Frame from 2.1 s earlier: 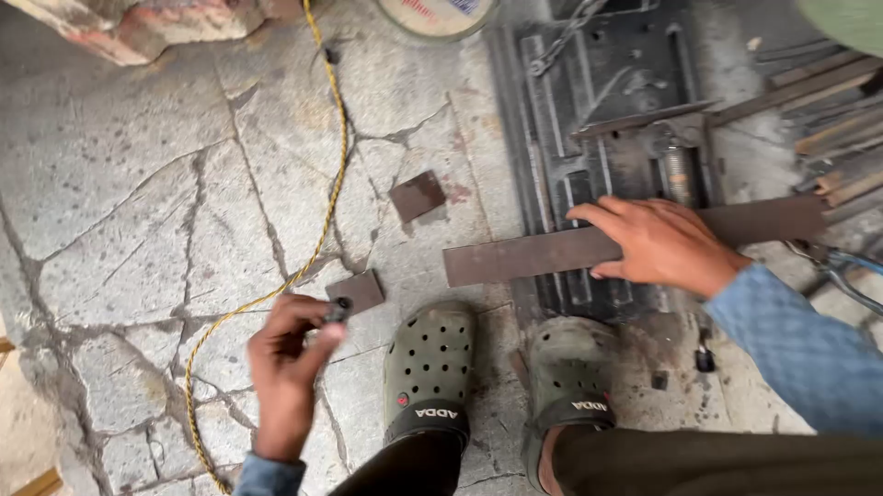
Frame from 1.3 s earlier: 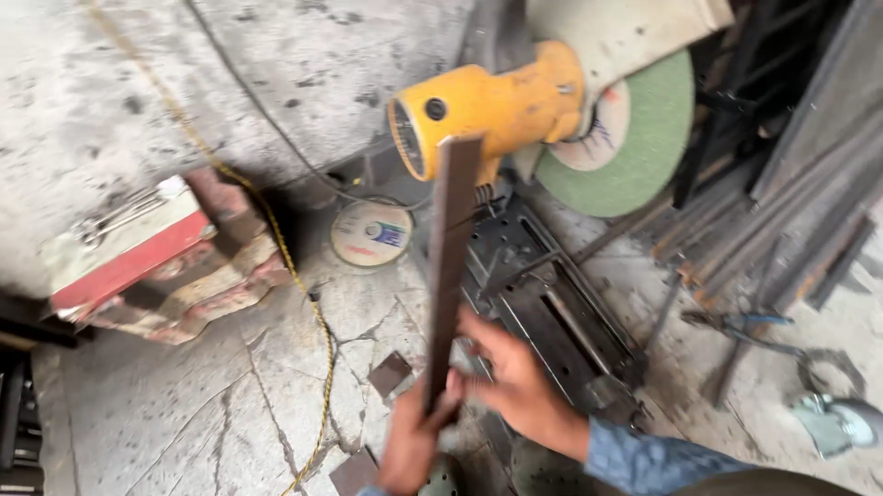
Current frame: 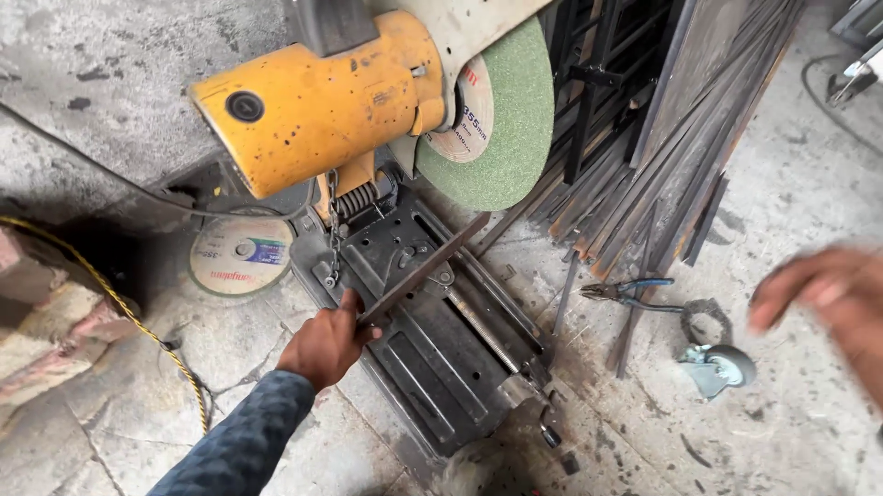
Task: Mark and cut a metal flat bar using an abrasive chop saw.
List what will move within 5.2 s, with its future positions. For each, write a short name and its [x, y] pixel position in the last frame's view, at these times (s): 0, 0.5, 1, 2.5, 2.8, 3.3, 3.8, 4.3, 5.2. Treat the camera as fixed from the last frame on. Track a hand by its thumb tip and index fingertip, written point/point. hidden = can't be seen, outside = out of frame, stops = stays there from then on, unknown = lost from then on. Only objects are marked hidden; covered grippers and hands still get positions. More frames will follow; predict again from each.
long steel flat bar: [384, 304] [374, 309] [369, 321] [357, 334] [355, 335] [359, 336] [354, 332] stops
yellow abrasive chop saw: [379, 96] [379, 96] [446, 164] [440, 221] [434, 221] [437, 227] [434, 215] [445, 214] [431, 226]
left hand: [376, 327]/[351, 305] [375, 323]/[349, 287] [370, 331]/[354, 282] [358, 343]/[344, 344] [356, 343]/[341, 337] [358, 348]/[342, 340] [353, 348]/[347, 306] [348, 336]/[340, 311] [353, 341]/[339, 335]
right hand: [807, 302]/[775, 304] outside/[849, 62] [508, 138]/[515, 106] [586, 285]/[549, 217] [590, 289]/[554, 220] [586, 292]/[557, 221] [535, 229]/[506, 193] [515, 250]/[501, 212] [522, 263]/[491, 205]

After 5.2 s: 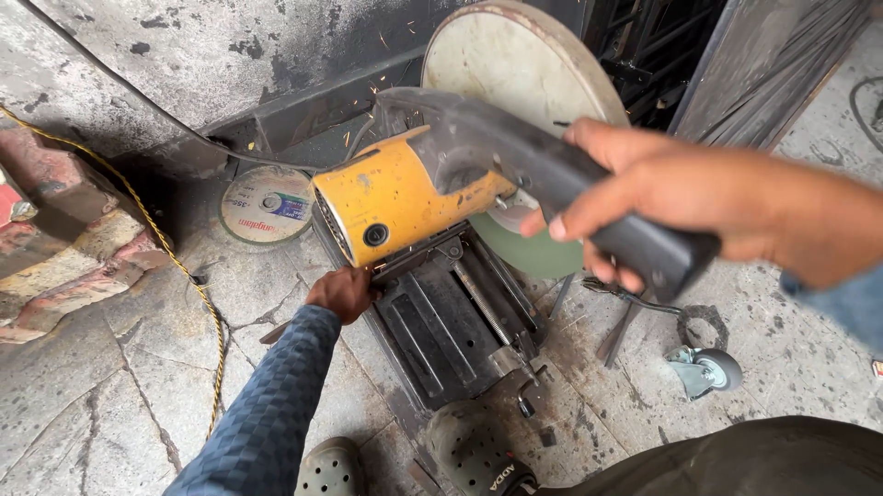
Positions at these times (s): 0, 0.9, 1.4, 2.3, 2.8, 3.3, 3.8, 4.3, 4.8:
long steel flat bar: [378, 277] [381, 276] [378, 274] [354, 302] [461, 329] [500, 323] [479, 419] [478, 431] [477, 437]
yellow abrasive chop saw: [462, 176] [460, 179] [455, 178] [357, 292] stops
left hand: [377, 287]/[364, 280] [370, 276]/[365, 284] [373, 270]/[374, 288] [361, 301]/[359, 308] [328, 495]/[345, 475] outside/[246, 489] [311, 427]/[315, 435] [318, 425]/[321, 449] [322, 421]/[326, 443]
right hand: [551, 223]/[527, 160] [552, 230]/[540, 188] [559, 236]/[532, 185] [539, 435]/[520, 441] [458, 309]/[452, 310] [499, 321]/[504, 300] [484, 422]/[481, 394] [486, 438]/[479, 410] [483, 444]/[473, 418]

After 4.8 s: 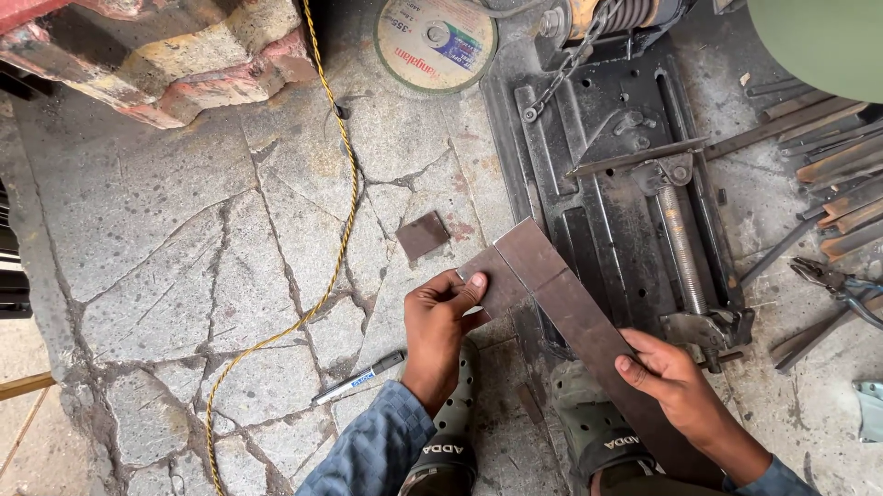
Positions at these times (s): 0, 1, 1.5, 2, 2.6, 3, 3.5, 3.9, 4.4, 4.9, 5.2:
long steel flat bar: [608, 351] [608, 353] [609, 355] [617, 355] [626, 354] [624, 342] [620, 350] stops
small square steel piece: [494, 281] [489, 282] [490, 282] [460, 301] [416, 299] stops
small square steel piece: [422, 236] [422, 236] [422, 236] [422, 236] [458, 229] [510, 246] [522, 264] [519, 264] [514, 267] [515, 269] [490, 272]
left hand: [482, 275]/[481, 298] [479, 277]/[480, 298] [483, 277]/[481, 299] [463, 290]/[452, 303] [444, 247]/[431, 225] [496, 249]/[493, 258] [512, 262]/[497, 286] [515, 262]/[495, 287] [514, 262]/[496, 286] [517, 261]/[497, 287] [490, 259]/[481, 266]
right hand: [620, 360]/[604, 333] [616, 361]/[600, 334] [617, 362]/[600, 335] [628, 364]/[611, 339] [636, 359]/[619, 338] [634, 348]/[615, 326] [631, 357]/[614, 331] [630, 355]/[613, 331] [626, 354]/[611, 332] [627, 357]/[612, 332] [633, 357]/[631, 333]

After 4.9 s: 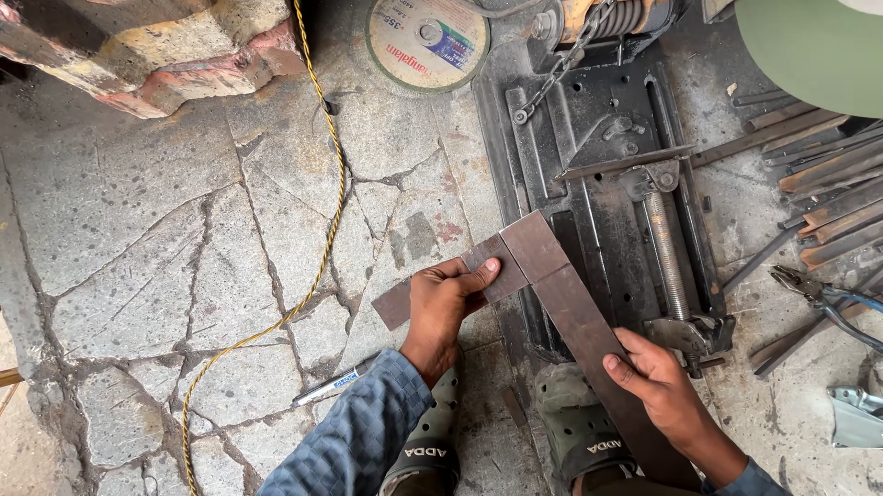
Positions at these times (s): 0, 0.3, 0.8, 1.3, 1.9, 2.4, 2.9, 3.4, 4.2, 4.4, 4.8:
long steel flat bar: [602, 351] [601, 350] [614, 340] [617, 336] [615, 330] [448, 157] [513, 190] [565, 144] [561, 145] [564, 143] [605, 149]
marker pen: [333, 384] [333, 384] [333, 384] [324, 353] [379, 265] stops
small square steel piece: [495, 269] [471, 271] [389, 234] stops
saw vise crank handle: [706, 364] [706, 364] [706, 364] [706, 364] [706, 364] [706, 364] [699, 317] [678, 329] [686, 324] [692, 334] [692, 334]
left hand: [496, 262]/[475, 289] [468, 260]/[460, 267] [349, 285]/[351, 271] [346, 316]/[352, 305] [347, 306]/[332, 282] [492, 265]/[494, 255] [508, 221]/[486, 217] [569, 166]/[548, 156] [574, 155]/[551, 72] [570, 157]/[559, 77] [608, 155]/[611, 60]
right hand: [608, 357]/[593, 331] [614, 356]/[612, 331] [632, 352]/[636, 325] [626, 340]/[618, 315] [633, 336]/[636, 310] [570, 262]/[543, 203] [720, 329]/[694, 322] [708, 334]/[684, 324] [711, 333]/[687, 326] [796, 321]/[768, 309] unknown

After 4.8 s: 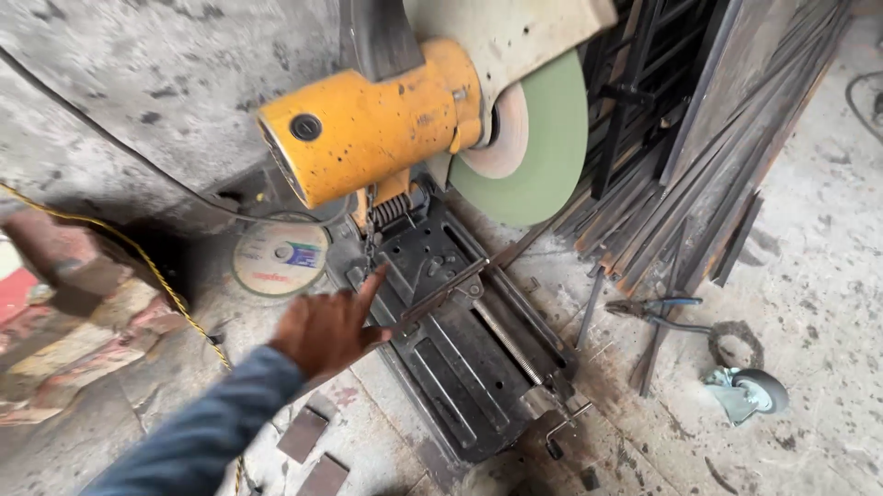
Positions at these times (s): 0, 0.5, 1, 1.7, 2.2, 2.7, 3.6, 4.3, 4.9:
long steel flat bar: [393, 329] [373, 330] [366, 345] [363, 343] [367, 342] [367, 344] [376, 340] [382, 336] [374, 335]
yellow abrasive chop saw: [430, 113] [419, 150] [446, 237] [435, 248] [440, 250] [417, 181] stops
saw vise crank handle: [566, 426] [566, 426] [566, 426] [566, 426] [566, 426] [566, 426] [557, 432] [551, 437] [537, 411]
left hand: [394, 335]/[372, 266] [377, 352]/[342, 354] [375, 347]/[354, 353] [374, 347]/[352, 356] [377, 346]/[353, 356] [374, 348]/[353, 358] [382, 344]/[359, 351] [386, 344]/[362, 350] [379, 340]/[355, 353]

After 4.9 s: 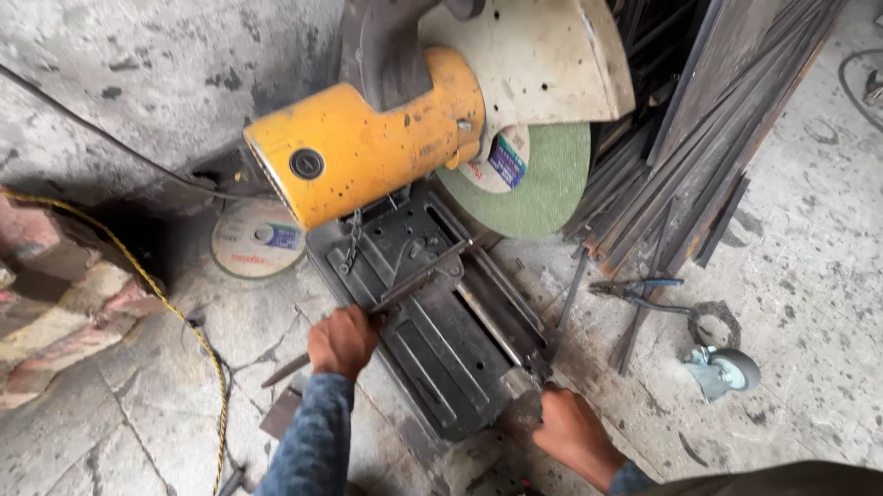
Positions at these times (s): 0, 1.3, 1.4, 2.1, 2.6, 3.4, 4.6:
long steel flat bar: [375, 310] [345, 337] stops
yellow abrasive chop saw: [421, 131] [421, 131] [421, 131] [421, 131] [397, 224] [398, 238] [404, 244]
saw vise crank handle: [541, 383] [537, 426] [536, 435] [531, 422] stops
left hand: [380, 315]/[356, 328] [552, 412]/[551, 416] [550, 415]/[545, 419] [450, 312]/[454, 324] [316, 229]/[276, 210] [312, 243]/[281, 224] [317, 248]/[289, 231]
right hand: [549, 424]/[556, 423] [557, 444]/[550, 429] [558, 444]/[549, 429] [366, 15]/[413, 25] [506, 268]/[486, 171] [476, 292]/[466, 202] [485, 300]/[469, 212]

